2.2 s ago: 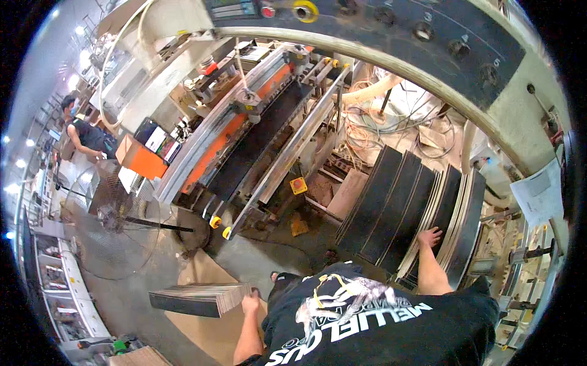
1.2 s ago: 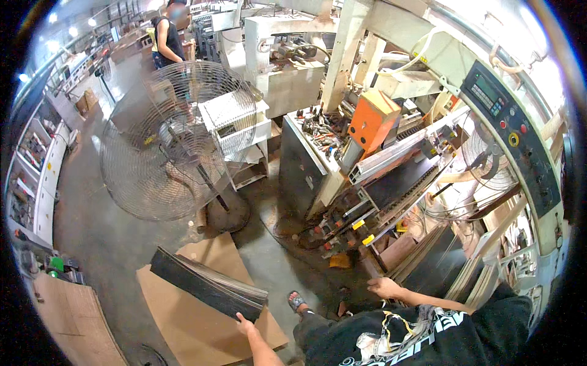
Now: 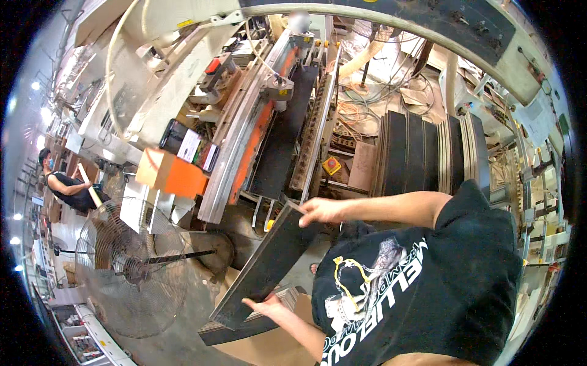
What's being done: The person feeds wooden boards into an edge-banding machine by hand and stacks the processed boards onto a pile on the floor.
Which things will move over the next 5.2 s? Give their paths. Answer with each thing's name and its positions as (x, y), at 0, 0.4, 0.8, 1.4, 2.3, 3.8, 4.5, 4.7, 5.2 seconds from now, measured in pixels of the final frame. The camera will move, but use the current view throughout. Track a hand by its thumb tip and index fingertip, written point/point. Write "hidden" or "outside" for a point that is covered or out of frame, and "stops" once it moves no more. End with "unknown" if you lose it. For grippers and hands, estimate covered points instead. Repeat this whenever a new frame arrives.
long black laminated board: (266, 265) (282, 179) (283, 144) (286, 127) (283, 135) (282, 136) (284, 131) stops
left hand: (241, 300)/(246, 289) (234, 282)/(236, 279) (264, 231)/(250, 240) (276, 195)/(249, 206) (284, 196)/(261, 202) (281, 200)/(258, 204) (277, 201)/(258, 210) stops
right hand: (300, 226)/(298, 222) (328, 112)/(317, 121) (301, 108)/(300, 114) (295, 105)/(305, 102) (306, 107)/(315, 97) (306, 106)/(315, 98) (302, 109)/(310, 100) stops

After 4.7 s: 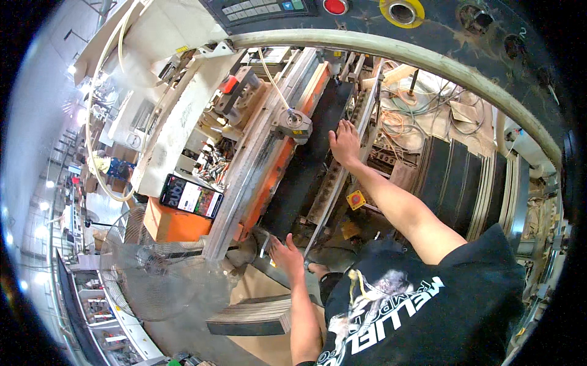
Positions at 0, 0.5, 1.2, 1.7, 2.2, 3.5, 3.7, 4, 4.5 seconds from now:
long black laminated board: (307, 160) (309, 157) (309, 162) (306, 167) (317, 171) (469, 185) (479, 210) (470, 208) (470, 208)
left hand: (290, 235)/(272, 236) (289, 235)/(270, 236) (290, 235)/(270, 236) (291, 237)/(273, 234) (285, 237)/(277, 225) (437, 236)/(429, 229) (437, 254)/(433, 248) (368, 271)/(364, 264) (315, 303)/(315, 307)
right hand: (332, 132)/(344, 121) (332, 132)/(343, 121) (333, 130)/(344, 120) (321, 158)/(336, 141) (320, 165)/(336, 163) (440, 203)/(470, 202) (462, 213)/(486, 210) (468, 223)/(485, 217) (480, 222)/(491, 217)

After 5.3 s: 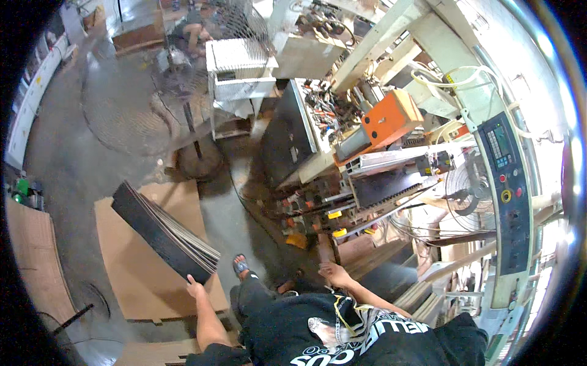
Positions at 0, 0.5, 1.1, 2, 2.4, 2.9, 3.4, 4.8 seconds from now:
long black laminated board: (156, 234) (174, 233) (193, 221) (338, 209) (376, 208) (377, 186) (373, 186) (378, 181)
left hand: (189, 271)/(189, 278) (193, 282)/(196, 286) (241, 253)/(228, 239) (243, 213)/(237, 210) (340, 226)/(327, 214) (358, 206)/(346, 191) (354, 205)/(339, 188) (349, 202)/(334, 184)
right hand: (321, 273)/(323, 267) (247, 267)/(248, 256) (251, 242)/(246, 239) (398, 211)/(390, 209) (412, 200)/(405, 194) (405, 177)/(402, 174) (387, 192)/(391, 186) (399, 182)/(403, 183)

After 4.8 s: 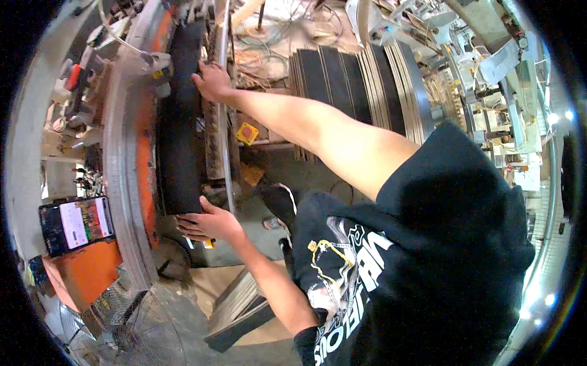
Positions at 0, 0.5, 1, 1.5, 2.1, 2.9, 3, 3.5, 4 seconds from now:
long black laminated board: (181, 124) (187, 110) (180, 127) (171, 129) (171, 129) (174, 128) (172, 130) (171, 129) (187, 129)
left hand: (200, 200)/(175, 220) (204, 197)/(180, 216) (199, 215)/(175, 233) (194, 219)/(172, 235) (193, 219)/(171, 236) (193, 216)/(171, 233) (194, 216)/(172, 233) (196, 222)/(172, 228) (191, 227)/(178, 217)
right hand: (191, 79)/(199, 64) (197, 74)/(205, 59) (193, 85)/(203, 69) (187, 91)/(195, 75) (186, 90)/(194, 74) (186, 90)/(195, 73) (186, 90)/(195, 73) (185, 117)/(194, 96) (198, 124)/(206, 120)

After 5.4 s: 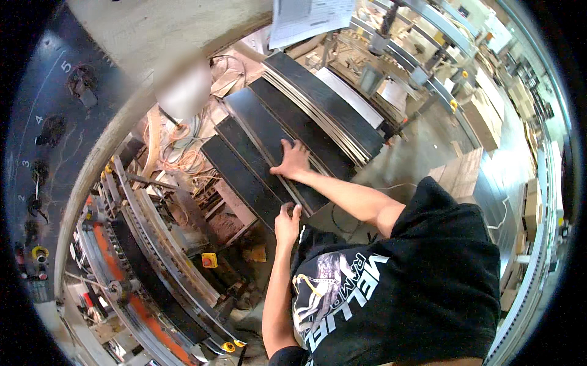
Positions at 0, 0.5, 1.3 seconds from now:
left hand: (296, 208)/(287, 209) (278, 299)/(278, 298) (331, 341)/(341, 331)
right hand: (271, 172)/(286, 140) (308, 141)/(308, 122) (291, 239)/(286, 233)

